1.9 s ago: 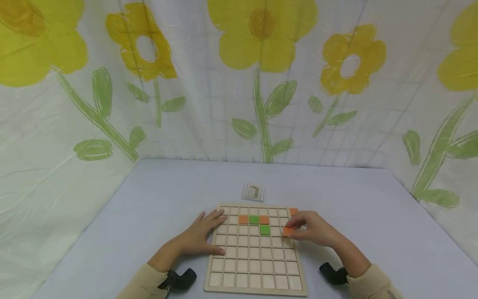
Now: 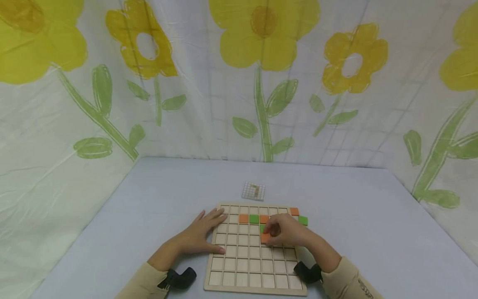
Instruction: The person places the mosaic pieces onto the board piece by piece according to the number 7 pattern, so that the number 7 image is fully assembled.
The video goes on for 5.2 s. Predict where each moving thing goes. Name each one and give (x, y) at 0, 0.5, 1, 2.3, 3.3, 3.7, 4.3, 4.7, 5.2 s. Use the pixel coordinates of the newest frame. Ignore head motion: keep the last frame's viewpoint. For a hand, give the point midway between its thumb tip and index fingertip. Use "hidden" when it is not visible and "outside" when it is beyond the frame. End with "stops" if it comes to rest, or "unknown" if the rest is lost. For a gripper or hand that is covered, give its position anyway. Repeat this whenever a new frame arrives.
green square mosaic tile: (302, 220) (302, 220) (302, 220) (303, 220) (300, 219) (290, 223) (275, 236) (268, 242) (265, 248)
right hand: (261, 240) (261, 241) (261, 239) (300, 221) (298, 221) (288, 225) (272, 238) (265, 244) (262, 251)

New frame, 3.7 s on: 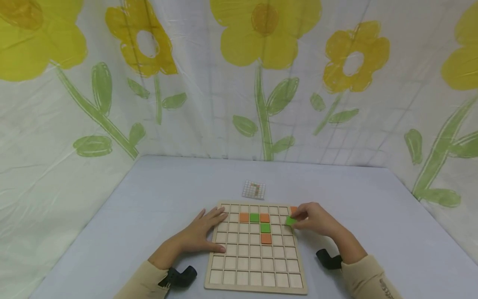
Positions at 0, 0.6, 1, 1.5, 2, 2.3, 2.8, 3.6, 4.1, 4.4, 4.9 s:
green square mosaic tile: (291, 222) (276, 234) (269, 241) (266, 247) stops
right hand: (288, 224) (273, 237) (266, 243) (262, 250) (264, 252) (263, 252) (263, 248) (287, 207) (294, 211) stops

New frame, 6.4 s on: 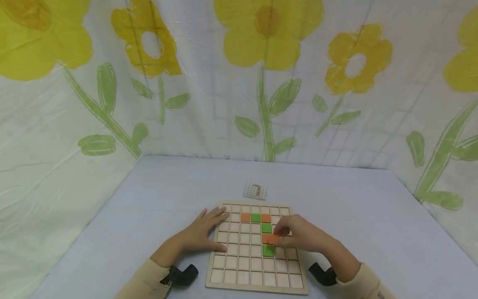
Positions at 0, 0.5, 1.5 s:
orange square mosaic tile: (273, 239) (268, 256) (268, 263)
right hand: (271, 241) (266, 259) (266, 268)

